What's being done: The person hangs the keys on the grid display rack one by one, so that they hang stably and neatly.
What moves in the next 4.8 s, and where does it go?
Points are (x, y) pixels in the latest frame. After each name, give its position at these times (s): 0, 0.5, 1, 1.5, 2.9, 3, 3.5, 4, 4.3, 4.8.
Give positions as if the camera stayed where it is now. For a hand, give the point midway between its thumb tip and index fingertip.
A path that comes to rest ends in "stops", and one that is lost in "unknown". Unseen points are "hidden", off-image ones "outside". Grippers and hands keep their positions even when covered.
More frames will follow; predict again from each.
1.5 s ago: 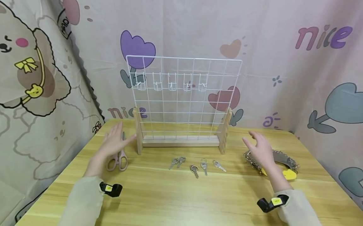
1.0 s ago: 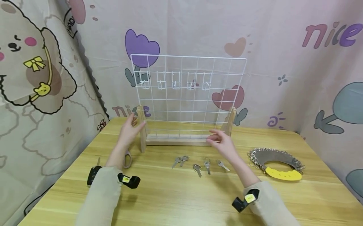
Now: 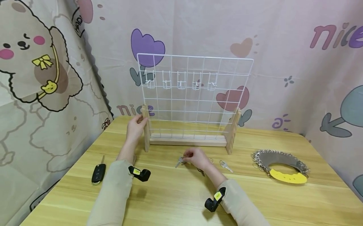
silver key on ring: (180, 161) (179, 161) (177, 137) (162, 118) (144, 95) (145, 94) (149, 91) stops
right hand: (179, 160) (179, 156) (172, 133) (157, 109) (141, 85) (142, 85) (151, 97) (168, 119) (181, 132) (189, 152)

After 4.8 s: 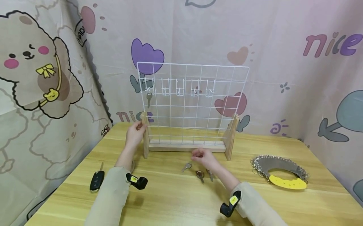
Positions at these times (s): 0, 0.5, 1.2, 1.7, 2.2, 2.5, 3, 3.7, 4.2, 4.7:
silver round-headed key on ring: (187, 166) (187, 166) (188, 169) (192, 168) (191, 153) (190, 139) (178, 118) (160, 105) (165, 94) (167, 98)
right hand: (188, 158) (188, 167) (187, 168) (189, 162) (192, 147) (190, 134) (173, 112) (158, 93) (161, 83) (162, 89)

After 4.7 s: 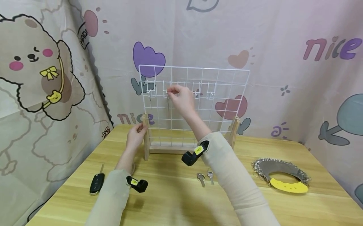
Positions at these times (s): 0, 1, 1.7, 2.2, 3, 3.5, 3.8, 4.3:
metal key with large ring: (201, 179) (201, 179) (201, 179) (201, 179) (202, 177) (201, 176) (201, 172) (200, 164)
right hand: (164, 91) (181, 98) (200, 139) (202, 166) (200, 177) (200, 175) (198, 171) (197, 162)

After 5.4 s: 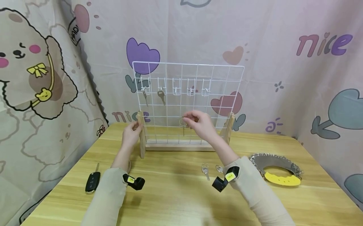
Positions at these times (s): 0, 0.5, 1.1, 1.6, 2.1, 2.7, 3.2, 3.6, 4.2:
metal key with large ring: (184, 127) (175, 101) stops
right hand: (179, 119) (171, 93) (171, 92) (176, 102) (189, 123) (205, 153) (202, 165) (200, 167) (202, 162)

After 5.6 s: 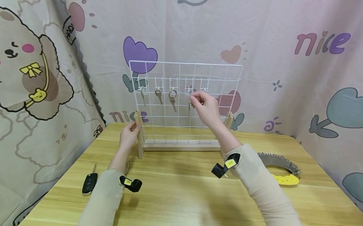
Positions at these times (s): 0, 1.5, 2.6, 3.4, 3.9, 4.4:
shiny silver key on ring: (190, 107) (189, 99) stops
bright silver key on ring: (220, 170) (220, 170) (220, 170) (220, 169) (222, 174) (213, 165)
right hand: (187, 97) (192, 101) (214, 157) (212, 169) (214, 171) (215, 164)

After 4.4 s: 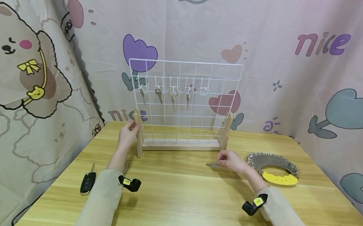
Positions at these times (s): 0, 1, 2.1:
bright silver key on ring: (213, 165) (213, 116) (206, 100)
right hand: (215, 164) (211, 107) (206, 92)

